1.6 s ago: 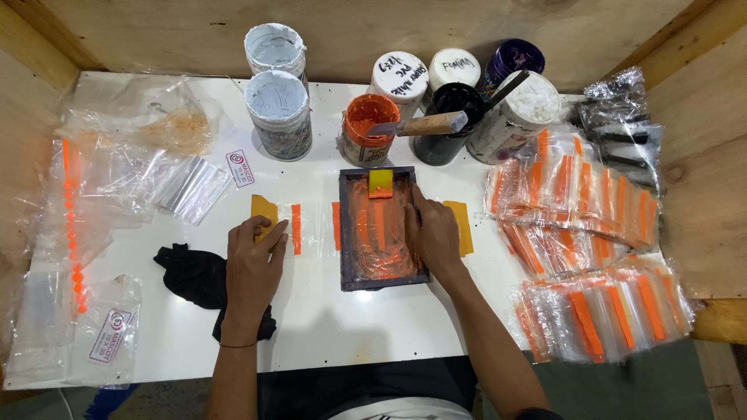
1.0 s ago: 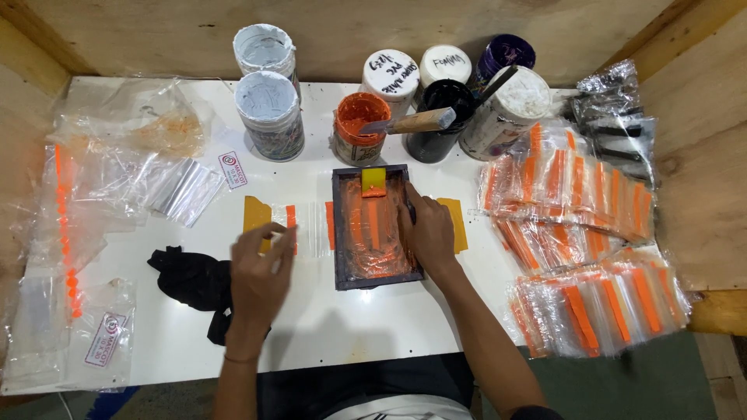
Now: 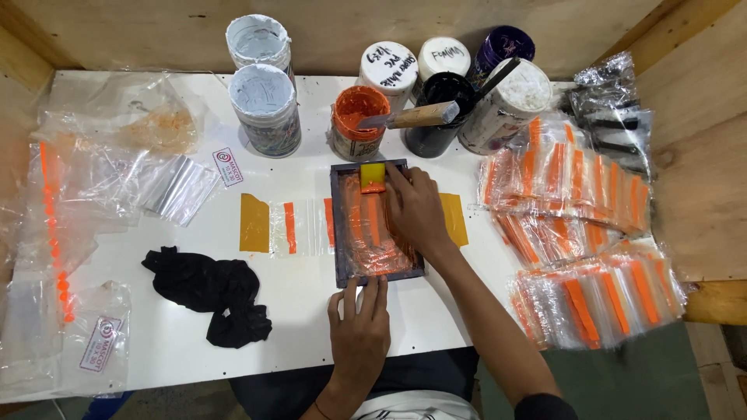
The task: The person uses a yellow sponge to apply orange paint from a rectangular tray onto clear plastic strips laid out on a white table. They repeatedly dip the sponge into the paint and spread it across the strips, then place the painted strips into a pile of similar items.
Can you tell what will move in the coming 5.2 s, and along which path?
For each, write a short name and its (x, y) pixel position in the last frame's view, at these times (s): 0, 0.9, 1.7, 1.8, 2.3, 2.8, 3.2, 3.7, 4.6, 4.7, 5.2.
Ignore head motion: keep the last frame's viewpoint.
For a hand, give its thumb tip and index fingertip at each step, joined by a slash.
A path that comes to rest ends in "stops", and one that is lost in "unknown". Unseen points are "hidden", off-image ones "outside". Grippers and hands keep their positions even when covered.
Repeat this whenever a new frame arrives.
yellow sponge squeegee: (372, 177) (372, 190) (373, 239) (373, 244) (378, 213) (370, 190) (371, 219) (377, 252) (373, 179) (377, 175) (377, 175)
left hand: (376, 303)/(383, 280) (378, 301)/(383, 280) (383, 301)/(382, 281) (384, 301)/(382, 280) (380, 304)/(383, 279) (379, 301)/(383, 281) (381, 302)/(383, 282) (384, 301)/(383, 281) (379, 302)/(383, 281) (379, 302)/(383, 281) (350, 275)/(363, 256)
right hand: (388, 185)/(388, 161) (379, 196)/(373, 191) (384, 256)/(376, 240) (387, 260)/(377, 244) (377, 223)/(373, 216) (377, 199)/(370, 187) (377, 226)/(372, 217) (389, 262)/(382, 248) (386, 177)/(383, 155) (392, 176)/(396, 156) (403, 191)/(410, 168)

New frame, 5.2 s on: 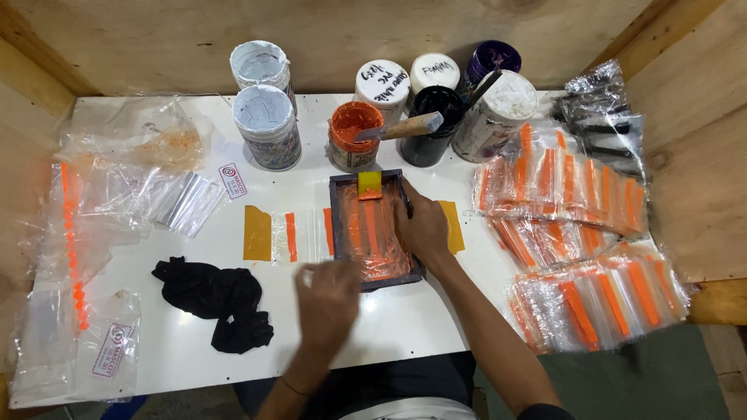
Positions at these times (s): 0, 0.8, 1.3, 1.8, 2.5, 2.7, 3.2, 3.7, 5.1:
left hand: (347, 279)/(359, 261) (273, 219)/(271, 212) stops

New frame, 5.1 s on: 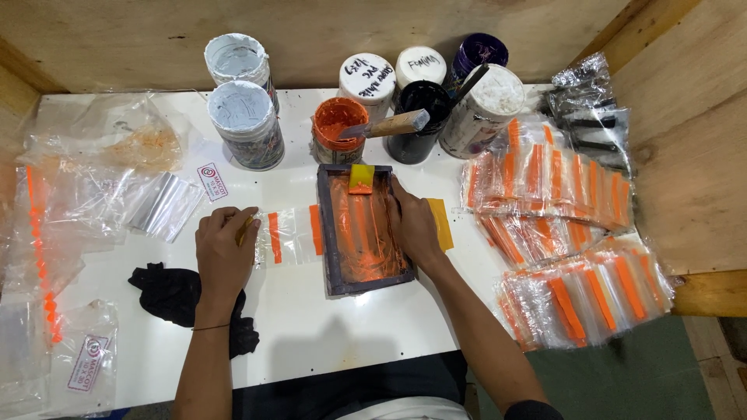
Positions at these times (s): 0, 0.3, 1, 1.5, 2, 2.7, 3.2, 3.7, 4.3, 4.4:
dark rectangular screen-printing frame (paint tray): (365, 229) (366, 228) (380, 228) (414, 217) (400, 227) stops
left hand: (256, 220)/(255, 210) (255, 219)/(255, 210) (256, 220)/(255, 211) (256, 219)/(249, 212) (253, 220)/(251, 211) (251, 219)/(249, 210) (252, 219)/(249, 211) (251, 219)/(249, 211) (256, 215)/(255, 207) (292, 230)/(297, 223)
right hand: (390, 197)/(392, 177) (390, 198)/(391, 177) (403, 193)/(405, 172) (439, 190)/(440, 171) (423, 195)/(426, 175) stops

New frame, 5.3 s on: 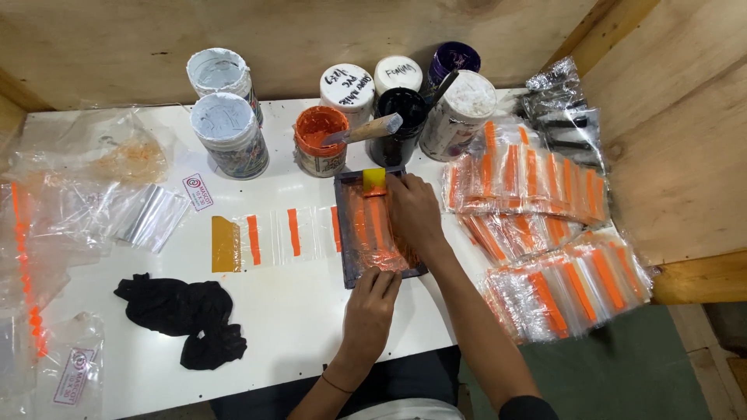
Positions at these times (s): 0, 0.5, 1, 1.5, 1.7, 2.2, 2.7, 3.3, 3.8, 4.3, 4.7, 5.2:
yellow sponge squeegee: (373, 182) (365, 185) (364, 199) (365, 226) (368, 239) (374, 205) (372, 191) (382, 235) (373, 253) (363, 221) (358, 179) (352, 210)
left hand: (386, 284)/(396, 271) (385, 286)/(395, 274) (385, 284)/(393, 276) (390, 286)/(393, 275) (393, 287)/(392, 274) (378, 285)/(392, 278) (383, 283)/(392, 277) (389, 281)/(391, 278) (389, 301)/(388, 279) (380, 301)/(384, 290) stops
right hand: (394, 191)/(388, 177) (381, 178)/(373, 171) (371, 205)/(370, 199) (381, 238)/(376, 228) (385, 251)/(378, 239) (383, 214)/(388, 213) (398, 197)/(381, 190) (399, 247)/(390, 233) (383, 268)/(381, 252) (380, 226)/(373, 218) (377, 185)/(365, 178) (368, 218)/(361, 212)

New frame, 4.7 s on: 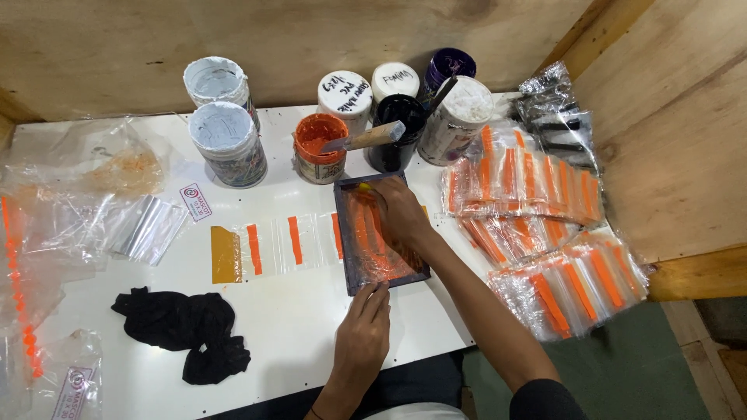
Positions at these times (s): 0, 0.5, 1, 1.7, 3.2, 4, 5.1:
yellow sponge squeegee: (365, 188) (361, 218) (371, 250) (382, 217) (380, 249) (386, 217) (374, 188)
right hand: (377, 191)/(365, 184) (370, 224)/(362, 219) (391, 259)/(374, 247) (391, 229)/(388, 215) (393, 258)/(381, 245) (402, 213)/(388, 208) (396, 194)/(401, 175)

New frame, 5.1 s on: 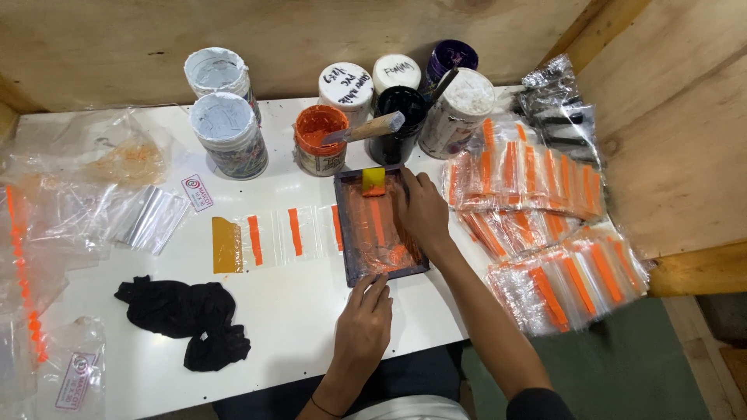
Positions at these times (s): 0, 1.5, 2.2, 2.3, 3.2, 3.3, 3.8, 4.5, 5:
left hand: (388, 299)/(388, 290) (234, 218)/(232, 210) stops

